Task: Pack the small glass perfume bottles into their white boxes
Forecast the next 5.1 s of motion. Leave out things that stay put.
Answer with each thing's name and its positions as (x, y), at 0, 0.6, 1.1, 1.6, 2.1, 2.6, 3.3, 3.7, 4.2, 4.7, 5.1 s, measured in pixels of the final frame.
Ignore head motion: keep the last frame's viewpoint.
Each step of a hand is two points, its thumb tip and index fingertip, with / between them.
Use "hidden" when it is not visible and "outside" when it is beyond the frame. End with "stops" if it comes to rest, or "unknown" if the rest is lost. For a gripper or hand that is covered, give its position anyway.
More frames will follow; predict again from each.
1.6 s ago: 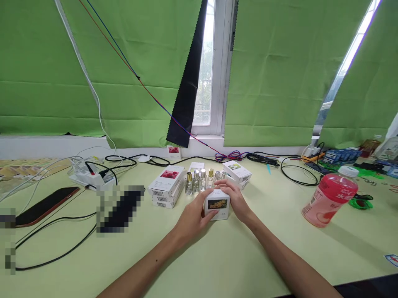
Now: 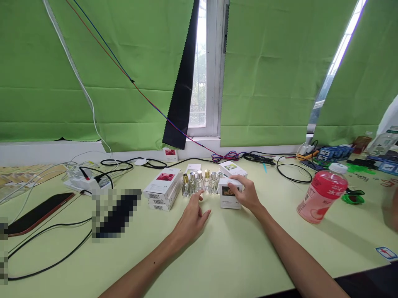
white box with yellow flower picture: (230, 194) (235, 186) (234, 184) stops
white box with pink rose picture: (164, 180) (164, 180) (164, 180) (164, 180) (164, 180) (164, 180) (166, 180) (166, 179) (172, 175) (202, 189) (202, 193)
left hand: (208, 209)/(205, 192) (209, 210)/(208, 197) (209, 212)/(209, 201) (209, 214)/(211, 207) (207, 211)/(210, 208) (179, 184)/(175, 175) (172, 185)/(161, 176) (171, 186)/(161, 176) (178, 183)/(166, 170) (203, 200)/(198, 182) (206, 205)/(195, 182)
right hand: (229, 183)/(228, 181) (235, 177)/(235, 172) (233, 183)/(232, 170) (231, 181)/(233, 168) (236, 174)/(235, 172) (214, 196)/(215, 201) (213, 197)/(214, 203) (214, 198)/(214, 204) (213, 197)/(213, 204) (213, 195)/(211, 197) (213, 198)/(213, 199)

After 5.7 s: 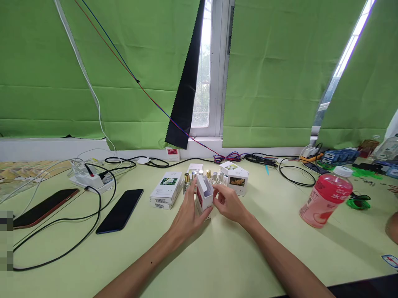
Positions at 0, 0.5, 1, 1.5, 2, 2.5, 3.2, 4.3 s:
left hand: (209, 206)/(195, 178) (208, 206)/(205, 182) (208, 207)/(203, 183) (208, 206)/(199, 185) (208, 204)/(198, 189) (208, 205)/(204, 188) (207, 206)/(205, 189) (202, 199)/(193, 188)
right hand: (214, 199)/(208, 190) (214, 197)/(209, 177) (214, 200)/(205, 181) (215, 197)/(208, 185) (218, 193)/(212, 185) (218, 193)/(212, 185) (220, 191)/(215, 191) (214, 196)/(209, 181)

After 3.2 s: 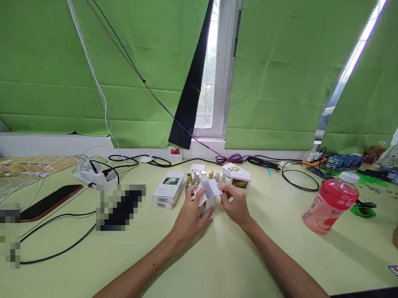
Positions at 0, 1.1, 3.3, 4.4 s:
white box with pink rose picture: (208, 197) (199, 194) (206, 202) (197, 195)
round glass perfume bottle with gold cap: (211, 175) (211, 175) hidden (211, 199)
left hand: (209, 207)/(208, 189) (204, 200)/(196, 188) (210, 207)/(204, 194) (201, 200)/(193, 186)
right hand: (223, 192)/(217, 192) (216, 197)/(212, 182) (214, 196)/(204, 175) (219, 193)/(209, 190)

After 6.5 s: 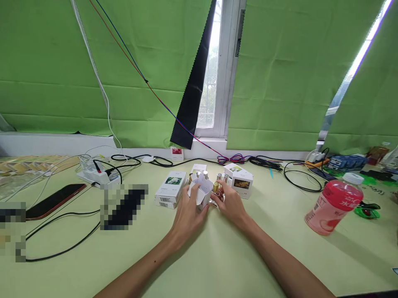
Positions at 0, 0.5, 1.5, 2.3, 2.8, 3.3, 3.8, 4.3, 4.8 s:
white box with pink rose picture: (203, 195) (203, 195) (206, 200) (209, 209) stops
round glass perfume bottle with gold cap: (216, 194) (217, 194) (226, 187) (223, 188) (220, 193) (219, 195) stops
left hand: (206, 202)/(202, 185) (207, 202)/(203, 185) (208, 209)/(208, 188) (213, 219)/(215, 201) (213, 218)/(215, 200) (214, 218)/(215, 199) (214, 217)/(212, 194) stops
right hand: (213, 195)/(215, 183) (214, 195)/(215, 184) (227, 182)/(233, 175) (228, 182)/(235, 176) (223, 184)/(230, 179) (223, 185)/(230, 180) (221, 186)/(228, 181) (219, 187)/(223, 180) (217, 188)/(219, 182)

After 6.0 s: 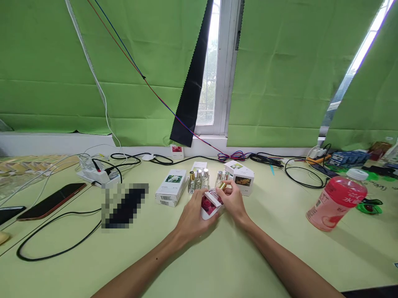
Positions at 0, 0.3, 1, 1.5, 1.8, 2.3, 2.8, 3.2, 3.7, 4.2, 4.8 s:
right hand: (216, 187)/(221, 184) (216, 187)/(222, 184) (216, 189)/(221, 186) (217, 187)/(222, 188) (221, 184)/(223, 189) (220, 184)/(222, 191) (219, 185)/(223, 192) (218, 184)/(222, 192) (217, 186)/(222, 194) (216, 188)/(220, 195) (215, 190)/(219, 197)

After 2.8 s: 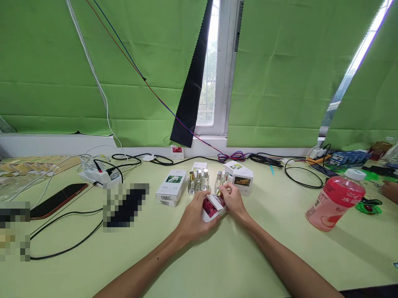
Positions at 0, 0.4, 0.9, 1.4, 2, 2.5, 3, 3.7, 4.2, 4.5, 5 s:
right hand: (219, 185)/(223, 192) (217, 184)/(222, 193) (217, 186)/(222, 194) (216, 188)/(220, 195) (215, 190)/(219, 197) (213, 192)/(217, 199) (212, 193)/(218, 199) (213, 194)/(218, 199) (215, 195)/(220, 200) (214, 195)/(219, 202) (212, 193)/(219, 203)

